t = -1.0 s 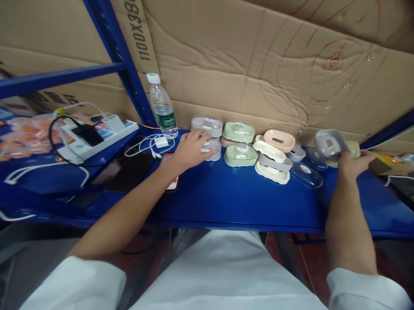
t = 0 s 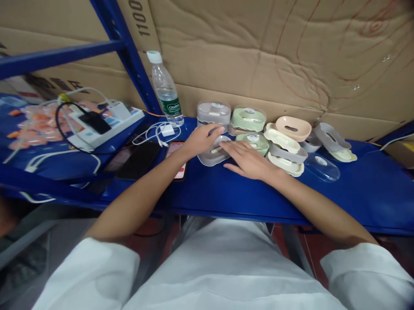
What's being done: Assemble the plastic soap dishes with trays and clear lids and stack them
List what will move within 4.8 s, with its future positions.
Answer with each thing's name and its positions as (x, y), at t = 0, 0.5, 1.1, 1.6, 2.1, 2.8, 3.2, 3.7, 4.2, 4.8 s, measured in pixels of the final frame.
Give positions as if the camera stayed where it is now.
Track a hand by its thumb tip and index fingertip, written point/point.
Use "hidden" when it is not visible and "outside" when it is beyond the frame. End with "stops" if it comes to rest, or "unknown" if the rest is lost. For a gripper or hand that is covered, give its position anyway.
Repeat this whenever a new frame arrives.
clear lid with sticker: (213, 135) (219, 133) (241, 134) (336, 125) (315, 134) (319, 133) hidden hidden hidden hidden
gray slotted soap dish: (214, 152) (228, 164) (262, 129) (345, 124) (321, 137) (330, 138) stops
cream soap tray: (212, 162) (212, 162) (212, 162) (229, 170) (237, 149) (261, 143) (320, 122) (315, 124) stops
clear lid with sticker: (214, 109) (214, 109) (214, 109) (214, 109) (214, 109) (214, 109) (214, 109) (218, 128) (223, 137) (225, 141)
gray slotted soap dish: (214, 115) (214, 115) (214, 115) (214, 115) (214, 115) (214, 115) (214, 115) (218, 134) (229, 170) (234, 163)
left hand: (223, 129)/(225, 128) (227, 131)/(228, 131) (224, 117)/(240, 124) (234, 170)/(236, 159) (240, 144)/(239, 136) (247, 150)/(250, 148) (211, 123)/(212, 103) (220, 148)/(223, 123) (230, 144)/(227, 134) (230, 148)/(228, 139)
right hand: (226, 165)/(218, 148) (230, 174)/(231, 167) (247, 142)/(248, 132) (346, 124)/(356, 115) (337, 125)/(340, 124) (271, 138)/(277, 127) (335, 117)/(334, 118) (281, 130)/(290, 110) (233, 180)/(228, 163) (235, 181)/(234, 172)

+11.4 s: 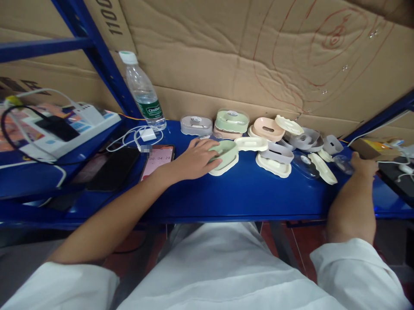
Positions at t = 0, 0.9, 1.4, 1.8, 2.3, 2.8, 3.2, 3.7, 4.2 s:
green slotted soap dish: (223, 155) (221, 150) (220, 158) (234, 165) (244, 176) stops
cream soap tray: (225, 167) (223, 163) (225, 170) (236, 177) (233, 192) stops
green slotted soap dish: (232, 121) (232, 121) (232, 121) (232, 121) (231, 127) (227, 131) (221, 136) (222, 135) (217, 143)
cream soap tray: hidden hidden hidden hidden (229, 137) (224, 140) (219, 143) (223, 154) (223, 154)
clear lid with sticker: hidden hidden hidden hidden hidden hidden (223, 122) (223, 122) (232, 122)
left hand: (220, 159)/(218, 160) (217, 154)/(215, 153) (218, 172)/(216, 157) (225, 178)/(230, 162) (218, 156)/(221, 148) (214, 154)/(217, 137) (214, 153)/(219, 133) (216, 154)/(221, 145) (218, 163)/(221, 155)
right hand: (360, 141)/(369, 149) (324, 125)/(322, 123) (248, 155)/(245, 149) (252, 142)/(246, 132) (235, 126)/(231, 115) unknown

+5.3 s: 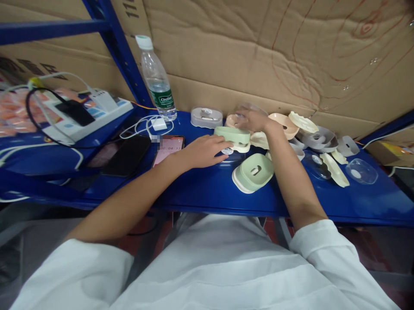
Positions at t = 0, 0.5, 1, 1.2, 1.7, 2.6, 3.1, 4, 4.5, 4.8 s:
green slotted soap dish: (255, 171) (255, 171) (255, 171) (255, 171) (255, 171) (255, 171) (255, 171) (277, 181) (273, 173) (282, 170)
green slotted soap dish: (232, 135) (232, 135) (232, 135) (232, 135) (232, 135) (232, 135) (232, 135) (244, 156) (246, 146) (244, 147)
cream soap tray: (239, 147) (239, 147) (239, 147) (239, 147) (239, 147) (239, 147) (239, 147) (231, 150) (227, 132) (225, 134)
peach slotted soap dish: (237, 122) (237, 122) (235, 122) (236, 122) (254, 109) (246, 121) stops
clear lid with sticker: (207, 114) (207, 114) (207, 114) (207, 114) (206, 122) (190, 119) stops
gray slotted soap dish: (207, 119) (207, 119) (207, 119) (207, 119) (207, 128) (213, 134) (212, 114) (209, 127) stops
left hand: (227, 155)/(232, 147) (227, 155)/(232, 148) (201, 129)/(206, 113) (201, 135)/(206, 113) (206, 130)/(207, 118) (209, 144)/(212, 137) (207, 121)/(211, 116) (234, 167)/(240, 144) (228, 152)/(230, 145) (224, 155)/(224, 159)

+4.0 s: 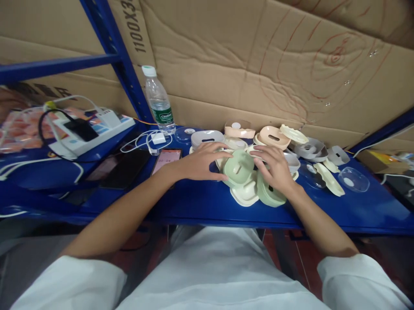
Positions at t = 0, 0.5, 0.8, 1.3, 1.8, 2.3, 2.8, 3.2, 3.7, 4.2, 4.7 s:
green slotted soap dish: (270, 191) (266, 183) (278, 181) stops
cream soap tray: (245, 193) (245, 193) (245, 193) (245, 193) (245, 193) (245, 193) (245, 193) (245, 193) (255, 180) (246, 181) (259, 184)
green slotted soap dish: (238, 168) (240, 159) (238, 159) (235, 158) (235, 158) (235, 158) (235, 158) (235, 158) (235, 158) (235, 158) (229, 160)
cream soap tray: (223, 163) (220, 145) (219, 147) (220, 145) (216, 153) (220, 154) (214, 187) (216, 190) (218, 191) (210, 186) (212, 183)
left hand: (228, 178)/(234, 156) (223, 164)/(225, 157) (219, 167)/(220, 171) (214, 167)/(215, 167) (215, 175)/(213, 175) (214, 177)/(212, 178) (204, 218)/(210, 215) (205, 218)/(208, 214) (210, 215)/(209, 203) (203, 214)/(208, 195) (202, 209)/(206, 187)
right hand: (254, 161)/(248, 155) (248, 171)/(238, 159) (246, 173)/(240, 156) (270, 155)/(264, 147) unknown

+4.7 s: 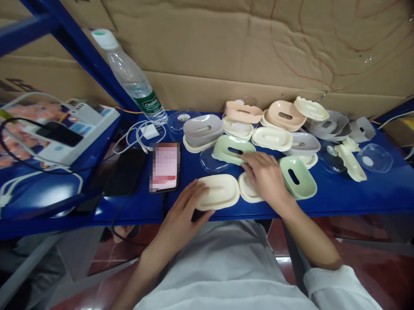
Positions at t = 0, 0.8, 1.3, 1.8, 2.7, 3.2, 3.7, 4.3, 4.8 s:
clear lid with sticker: (215, 160) (215, 160) (215, 160) (215, 160) (215, 160) (209, 177) (212, 187) (214, 166) (214, 166)
cream soap tray: (252, 187) (252, 187) (252, 187) (252, 187) (252, 187) (252, 187) (252, 187) (258, 179) (258, 163)
green slotted soap dish: (234, 151) (220, 187) (222, 185) (222, 186) (218, 191) (212, 189) (214, 193) (215, 172) (215, 172)
cream soap tray: (217, 192) (220, 205) (221, 203) hidden hidden hidden hidden hidden hidden
left hand: (209, 207)/(210, 189) (211, 208)/(209, 195) (213, 205)/(214, 189) (214, 205)/(213, 184) (215, 208)/(214, 196) (217, 207)/(194, 172) (217, 210)/(207, 180) (211, 185)/(207, 164) (197, 140)/(200, 135)
right hand: (244, 165)/(239, 157) (240, 204)/(227, 200) (241, 201)/(231, 196) (243, 203)/(235, 195) (235, 172)/(225, 158) (238, 190)/(224, 172) (237, 205)/(222, 190) (247, 202)/(239, 188) (249, 188)/(244, 169)

